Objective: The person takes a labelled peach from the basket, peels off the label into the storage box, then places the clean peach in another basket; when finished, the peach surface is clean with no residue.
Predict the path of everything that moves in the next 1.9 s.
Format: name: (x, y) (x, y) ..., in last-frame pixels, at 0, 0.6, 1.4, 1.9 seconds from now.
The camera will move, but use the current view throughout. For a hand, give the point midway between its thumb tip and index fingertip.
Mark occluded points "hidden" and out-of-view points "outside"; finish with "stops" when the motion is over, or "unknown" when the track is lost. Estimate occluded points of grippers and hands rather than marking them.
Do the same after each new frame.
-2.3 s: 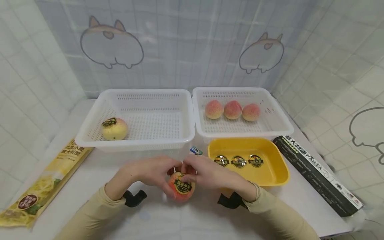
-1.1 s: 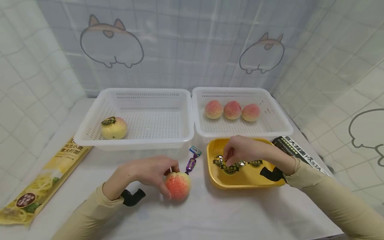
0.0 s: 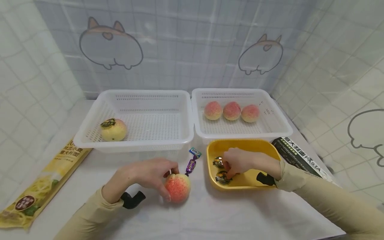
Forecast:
red-orange peach: (178, 188) (176, 186) (169, 185) (205, 125)
left hand: (168, 192) (166, 190) (85, 131) (84, 132)
right hand: (225, 176) (178, 189) (162, 189) (195, 127)

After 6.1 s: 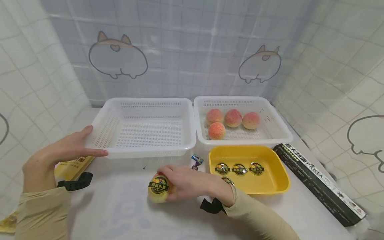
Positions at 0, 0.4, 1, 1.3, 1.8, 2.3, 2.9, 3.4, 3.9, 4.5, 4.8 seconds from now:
yellow-pink peach: (160, 189) (162, 186) (168, 183) (169, 183) (168, 182) (167, 182) (166, 183) (167, 183) (166, 183) (159, 199) (170, 181)
round black and gold label: (158, 185) (163, 179) (169, 176) (170, 177) (183, 166) (242, 173) (243, 184) stops
left hand: (90, 138) (136, 151) (164, 183) (163, 185) (162, 185) (162, 185) (160, 186) (160, 186) (159, 185) (106, 133) (94, 139)
right hand: (155, 189) (160, 185) (164, 181) (165, 174) (181, 164) (236, 172) (240, 184) (233, 167) (164, 179) (152, 200) (161, 180)

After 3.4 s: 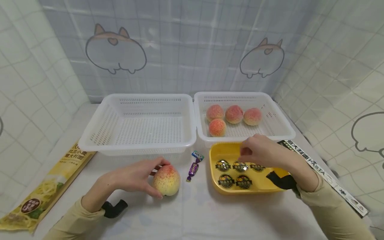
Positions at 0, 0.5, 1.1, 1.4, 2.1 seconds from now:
yellow-pink peach: (167, 181) (166, 182) (159, 197) (170, 180) (240, 118)
left hand: (161, 184) (159, 183) (105, 130) (93, 137) (91, 135)
right hand: (234, 165) (164, 177) (152, 198) (161, 179) (233, 117)

